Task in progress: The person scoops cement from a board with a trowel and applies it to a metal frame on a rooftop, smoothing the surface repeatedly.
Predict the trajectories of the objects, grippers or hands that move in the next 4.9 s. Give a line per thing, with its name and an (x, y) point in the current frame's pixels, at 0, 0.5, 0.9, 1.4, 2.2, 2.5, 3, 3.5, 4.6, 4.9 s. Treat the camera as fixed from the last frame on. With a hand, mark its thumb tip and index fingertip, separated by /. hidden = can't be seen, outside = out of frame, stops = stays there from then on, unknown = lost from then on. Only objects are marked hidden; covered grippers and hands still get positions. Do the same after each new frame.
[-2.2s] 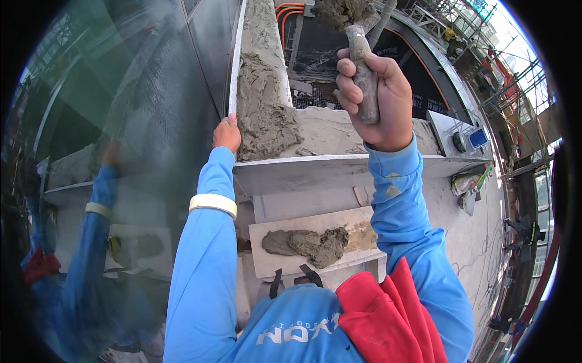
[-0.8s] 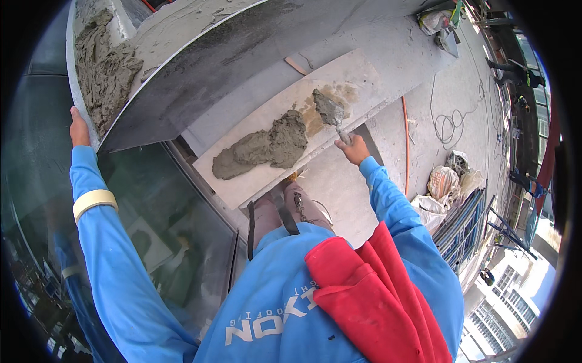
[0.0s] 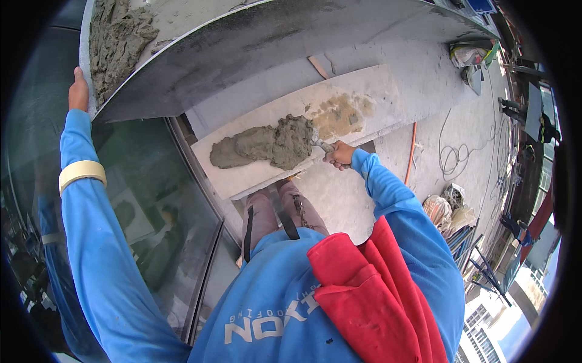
metal trowel with cement-covered handle: (315, 141) (317, 149) (314, 138) (288, 169) (317, 187) (316, 185) (314, 187) (319, 187) (317, 195) (327, 198)
left hand: (77, 68)/(82, 82) (81, 66)/(88, 78) (92, 57)/(102, 66) (97, 50)/(108, 59) (91, 51)/(102, 61) unknown
right hand: (325, 160)/(331, 161) (335, 171)/(340, 171) (321, 179)/(328, 180) (285, 199)/(291, 205) (301, 211)/(306, 218) (302, 211)/(303, 215) (299, 215)/(303, 218) (303, 215)/(304, 216) (302, 224)/(304, 228) (319, 228)/(324, 229)

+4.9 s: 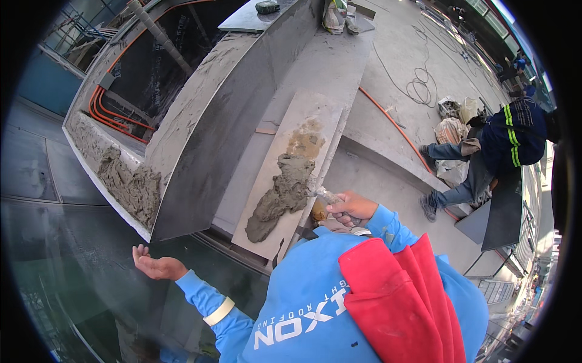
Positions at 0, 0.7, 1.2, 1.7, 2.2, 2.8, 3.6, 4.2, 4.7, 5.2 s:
metal trowel with cement-covered handle: (314, 188) (155, 140) (56, 135) (97, 162) (78, 151) (90, 161) (96, 155) (107, 152) (107, 144) (116, 152)
left hand: (146, 254)/(140, 243) (130, 211)/(133, 218) (130, 212)/(139, 210) stops
right hand: (327, 209)/(333, 208) (191, 138)/(195, 154) (57, 129)/(61, 132) (105, 169)/(108, 161) (94, 152)/(93, 148) (97, 156)/(97, 156) (103, 152)/(102, 148) (116, 156)/(123, 151) (115, 145)/(126, 139) (124, 154)/(133, 153)

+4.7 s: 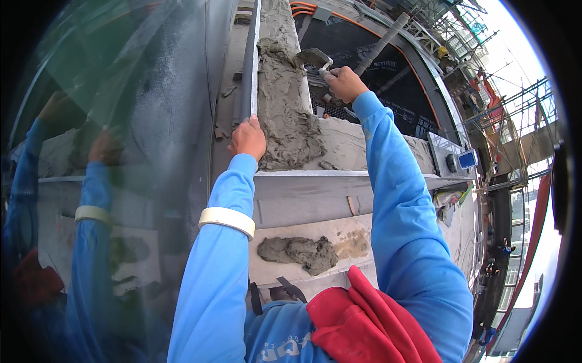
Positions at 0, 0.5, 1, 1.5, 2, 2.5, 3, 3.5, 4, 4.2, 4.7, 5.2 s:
metal trowel with cement-covered handle: (321, 63) (318, 78) (325, 108) (302, 62) (290, 68) (283, 41) (275, 78) (293, 76) (307, 72) (322, 66) (314, 73) (321, 85)
right hand: (326, 76)/(332, 86) (321, 90)/(322, 101) (334, 135)/(336, 130) (303, 77)/(307, 82) (304, 91)/(304, 82) (297, 53)/(295, 50) (308, 99)/(293, 85) (316, 101)/(307, 89) (321, 93)/(318, 83) (341, 91)/(335, 79) (334, 94)/(327, 83) (349, 108)/(340, 94)

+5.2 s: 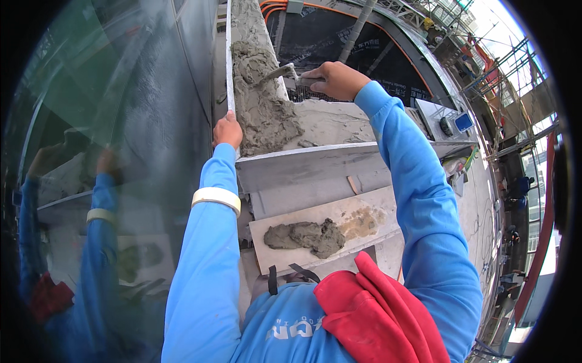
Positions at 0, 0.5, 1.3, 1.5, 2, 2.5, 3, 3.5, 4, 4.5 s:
metal trowel with cement-covered handle: (286, 72) (292, 79) (338, 131) (286, 156) (295, 193) (297, 150) (359, 181) (327, 154) (317, 137) (311, 138)
right hand: (315, 87)/(305, 76) (310, 104)/(304, 93) (323, 184)/(331, 171) (290, 188)/(298, 179) (299, 224)/(306, 216) (303, 169)/(290, 180) (361, 217)/(364, 213) (350, 183)/(347, 165) (333, 168)/(334, 150) (334, 159)/(339, 149)

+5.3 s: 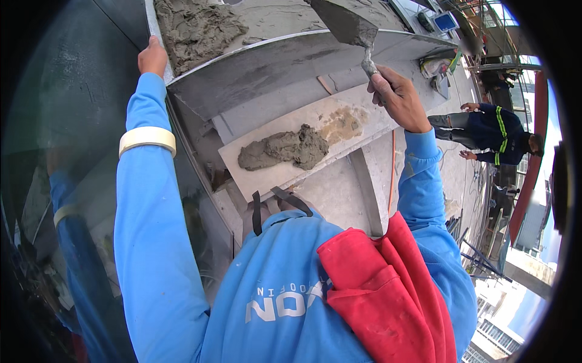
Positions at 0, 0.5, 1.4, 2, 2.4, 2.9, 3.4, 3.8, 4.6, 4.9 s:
metal trowel with cement-covered handle: (358, 36) (338, 157) (313, 154) (359, 127) hidden outside (379, 12) (331, 162) (302, 156) (325, 152)
left hand: (153, 35)/(156, 47) (131, 44)/(127, 61) (131, 46)/(125, 64) (148, 42)/(150, 53) (156, 41)/(161, 48) (159, 45)/(161, 48) (149, 40)/(151, 50) (133, 44)/(127, 61) (132, 45)/(125, 61) (142, 43)/(140, 56)
right hand: (377, 78)/(369, 78) (341, 169)/(345, 177) (322, 160)/(322, 175) (374, 148)/(364, 159) outside outside (378, 45)/(360, 38) (330, 179)/(333, 184) (300, 177)/(301, 176) (331, 175)/(330, 175)

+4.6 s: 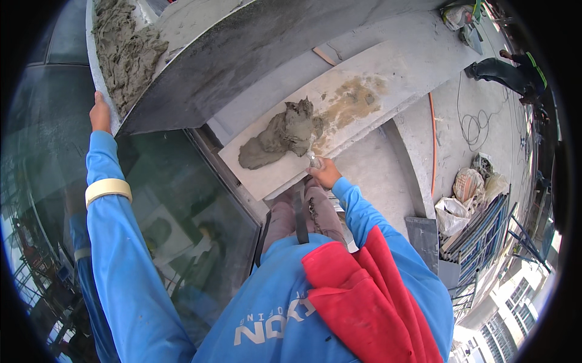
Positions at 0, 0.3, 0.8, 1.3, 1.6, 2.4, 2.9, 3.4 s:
metal trowel with cement-covered handle: (307, 145) (317, 145) hidden hidden hidden (306, 116) (349, 122) (303, 145)
left hand: (97, 91)/(103, 102) (103, 88)/(112, 94) (112, 86)/(122, 83) (112, 89)/(121, 88) (109, 88)/(118, 85) (97, 94)/(100, 107) stops
right hand: (307, 170)/(309, 168) (327, 173)/(328, 172) unknown

